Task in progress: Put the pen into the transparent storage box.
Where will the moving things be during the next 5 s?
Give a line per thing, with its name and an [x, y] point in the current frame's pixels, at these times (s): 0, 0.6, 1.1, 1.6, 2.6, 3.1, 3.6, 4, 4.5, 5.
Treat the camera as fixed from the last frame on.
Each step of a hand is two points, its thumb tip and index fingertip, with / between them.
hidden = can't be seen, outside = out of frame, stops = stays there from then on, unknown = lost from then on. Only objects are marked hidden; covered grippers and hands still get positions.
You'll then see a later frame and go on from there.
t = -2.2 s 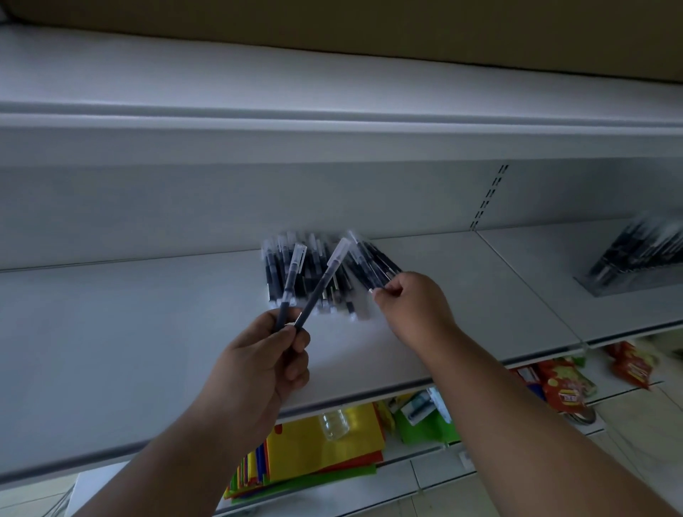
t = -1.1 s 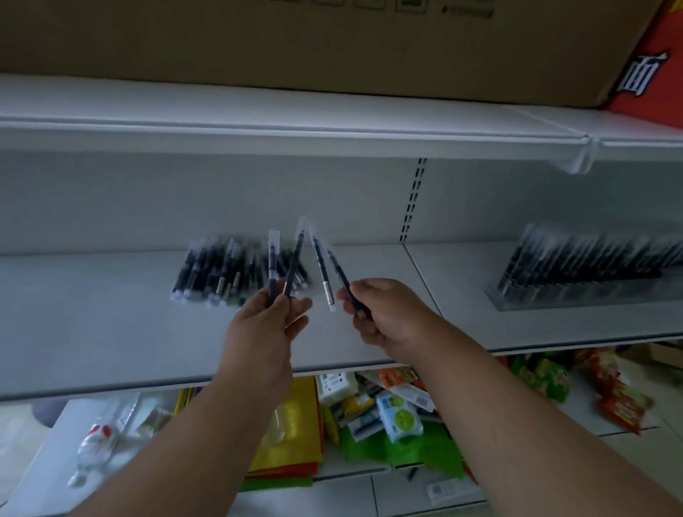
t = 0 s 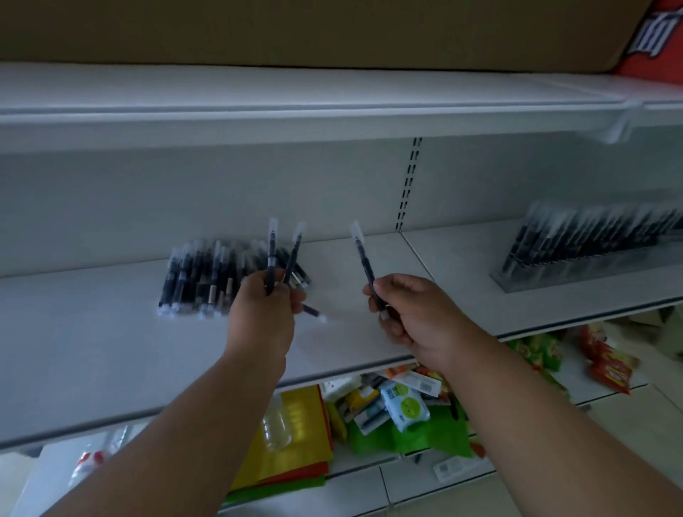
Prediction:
black pen with clear cap: [368, 270] [583, 260] outside outside outside outside outside outside outside outside
black pen with clear cap: [293, 257] [496, 271] [678, 246] outside outside outside outside outside outside outside
black pen with clear cap: [271, 257] [482, 280] [659, 253] outside outside outside outside outside outside outside
left hand: [274, 284]/[286, 272] [471, 313]/[482, 296] [631, 288]/[665, 279] outside outside outside outside outside outside outside
right hand: [375, 284]/[364, 295] [575, 293]/[571, 293] outside outside outside outside outside outside outside outside

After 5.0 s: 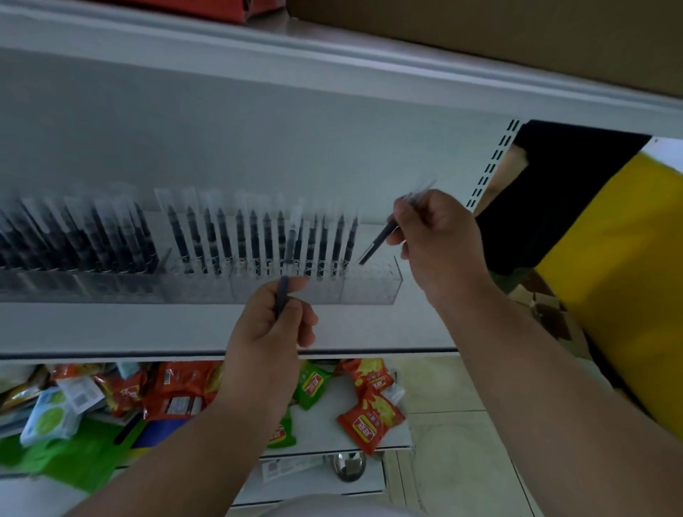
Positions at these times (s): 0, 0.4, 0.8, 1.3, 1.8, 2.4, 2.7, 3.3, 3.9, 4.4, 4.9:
black pen with clear cap: [393, 226] [376, 219] [364, 246] [366, 245] [367, 243] [367, 243] [367, 243] [367, 243] hidden hidden hidden
black pen with clear cap: [287, 264] [280, 265] [279, 267] [335, 272] [406, 214] [377, 245] [375, 246] [384, 245] hidden hidden hidden
left hand: [292, 301]/[306, 282] [284, 308]/[299, 289] [281, 312]/[297, 293] [329, 309]/[349, 293] [320, 286]/[324, 264] [314, 308]/[320, 275] [313, 306]/[319, 274] [212, 354]/[214, 327] outside outside outside
right hand: [401, 203]/[395, 217] [378, 200]/[386, 216] [358, 237]/[369, 248] [349, 237]/[349, 251] [415, 185]/[416, 198] [372, 222]/[386, 236] [368, 229]/[388, 239] [264, 280]/[273, 254] outside outside outside

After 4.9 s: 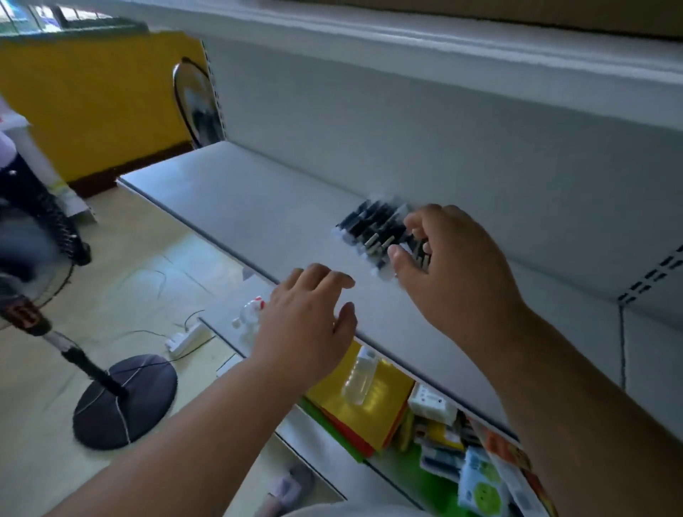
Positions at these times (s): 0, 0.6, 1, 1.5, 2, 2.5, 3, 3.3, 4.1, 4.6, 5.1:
black pen with clear cap: [422, 277] [422, 277] [422, 277] [422, 277] [424, 270] [494, 288] outside hidden hidden hidden hidden
black pen with clear cap: hidden hidden [353, 199] [341, 190] [358, 190] [386, 234] [502, 354] outside hidden hidden hidden
black pen with clear cap: hidden hidden [360, 196] [349, 183] [348, 185] [378, 229] [495, 341] outside hidden hidden hidden
left hand: [349, 302]/[352, 284] [351, 223]/[341, 214] [345, 213]/[333, 217] [337, 208]/[331, 222] [342, 232]/[339, 238] [369, 267]/[364, 277] [470, 371]/[446, 388] outside unknown
right hand: [392, 247]/[405, 225] [374, 216]/[394, 207] [382, 219]/[402, 210] [426, 233]/[443, 227] [429, 284]/[434, 282] [471, 299]/[488, 293] [633, 509]/outside unknown

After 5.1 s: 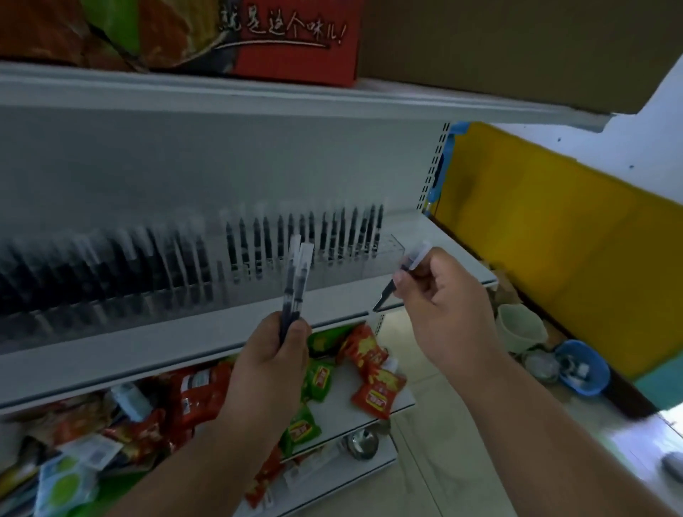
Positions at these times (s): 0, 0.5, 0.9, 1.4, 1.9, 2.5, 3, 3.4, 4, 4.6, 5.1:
black pen with clear cap: [401, 277] [424, 222] [400, 211] [386, 230] [388, 226] [388, 226] [388, 226] [388, 226] [388, 226] [388, 226] hidden
black pen with clear cap: [300, 286] [340, 250] [348, 244] [353, 242] [357, 249] [249, 234] [230, 254] hidden hidden hidden hidden
black pen with clear cap: [289, 284] [332, 248] [340, 244] [345, 242] [346, 252] [166, 292] [164, 293] [208, 272] [253, 228] [254, 249] hidden
left hand: [295, 319]/[307, 334] [335, 281]/[346, 292] [352, 276]/[359, 289] [355, 273]/[370, 278] [352, 286]/[368, 290] [172, 336]/[195, 343] [164, 334]/[185, 344] [213, 302]/[226, 315] [240, 305]/[228, 282] [239, 313]/[230, 278] [115, 384]/[102, 370]
right hand: [398, 270]/[400, 277] [425, 218]/[427, 225] [403, 203]/[412, 212] [384, 220]/[394, 223] [354, 241]/[360, 249] [255, 207]/[259, 218] [226, 235]/[236, 245] [222, 228]/[221, 242] [251, 197]/[253, 202] [243, 237]/[258, 236] [99, 291]/[95, 252]

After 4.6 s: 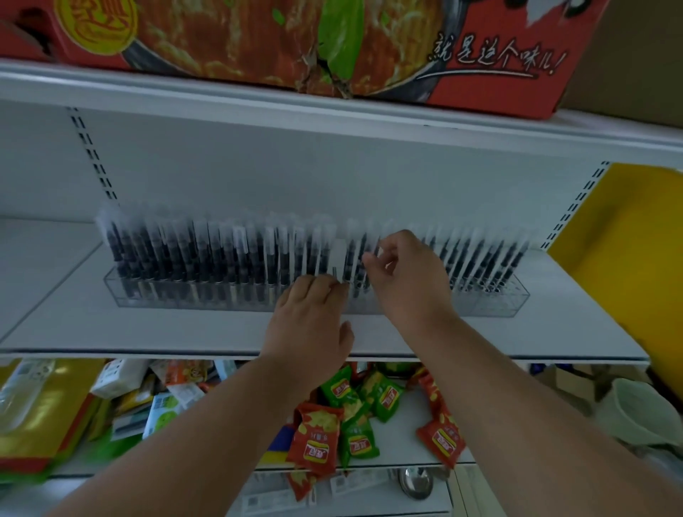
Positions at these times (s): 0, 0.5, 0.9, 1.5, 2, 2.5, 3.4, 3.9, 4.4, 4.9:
left hand: [345, 325]/[342, 288] [241, 367]/[230, 348] outside outside outside outside outside outside outside outside
right hand: [366, 253]/[379, 255] [254, 287]/[253, 249] outside outside outside outside outside outside outside outside

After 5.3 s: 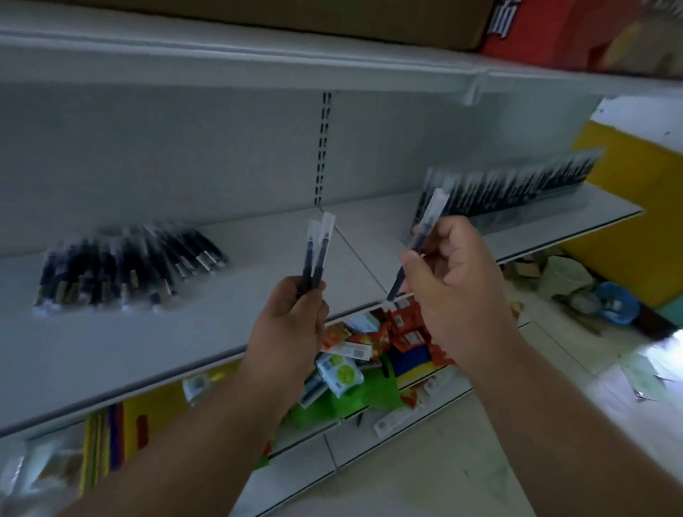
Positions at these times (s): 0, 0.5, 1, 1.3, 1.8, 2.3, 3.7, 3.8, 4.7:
black pen with clear cap: [417, 245] [568, 229] [627, 197] [600, 166] [554, 183] hidden hidden hidden hidden
black pen with clear cap: [321, 255] [492, 233] [560, 204] [561, 192] [556, 196] [573, 190] hidden hidden hidden
black pen with clear cap: [308, 260] [480, 235] [549, 204] [554, 192] [550, 198] [562, 194] [583, 186] [592, 170] [564, 179]
left hand: [313, 292]/[327, 290] [478, 255]/[495, 262] [544, 222]/[555, 228] [555, 214]/[566, 216] [550, 217]/[567, 215] [564, 208]/[572, 210] [586, 198]/[591, 205] [577, 197]/[575, 203] [563, 214]/[543, 202]
right hand: [404, 247]/[411, 242] [571, 222]/[562, 221] [627, 192]/[629, 196] [604, 154]/[616, 161] [553, 174]/[559, 179] [574, 177]/[579, 188] [585, 167]/[583, 181] [598, 151]/[596, 163] [560, 177]/[565, 181]

